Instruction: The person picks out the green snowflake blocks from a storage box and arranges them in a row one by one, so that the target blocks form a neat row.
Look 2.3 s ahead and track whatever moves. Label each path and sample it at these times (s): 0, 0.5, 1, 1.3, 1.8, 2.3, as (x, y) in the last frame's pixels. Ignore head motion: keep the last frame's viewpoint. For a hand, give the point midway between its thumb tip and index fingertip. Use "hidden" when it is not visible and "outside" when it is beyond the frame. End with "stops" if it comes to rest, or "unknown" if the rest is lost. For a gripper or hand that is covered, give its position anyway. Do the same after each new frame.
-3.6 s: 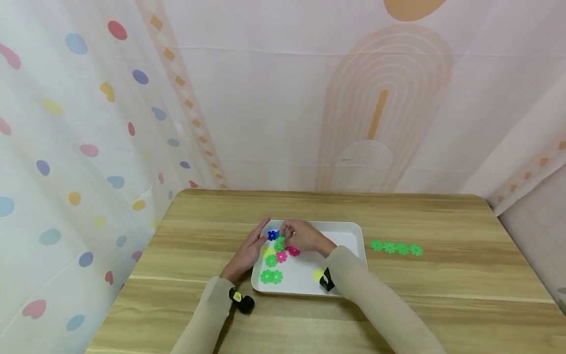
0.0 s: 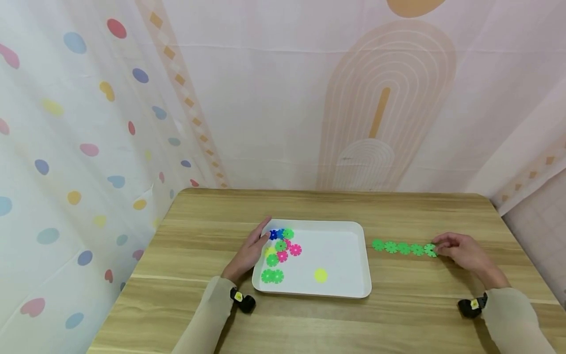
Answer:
right hand: (418, 245) (419, 246) (417, 240) (401, 227) (351, 216) (304, 227)

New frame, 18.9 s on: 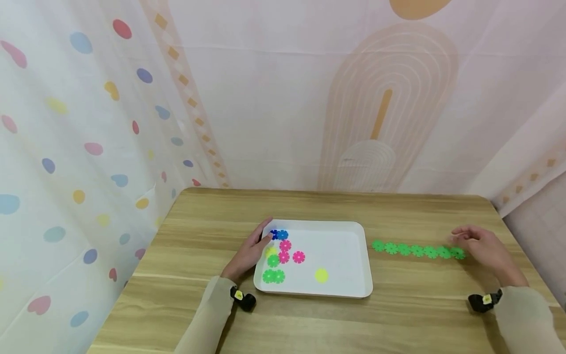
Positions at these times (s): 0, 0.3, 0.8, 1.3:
right hand: (434, 234) (409, 221) (365, 212) (318, 219)

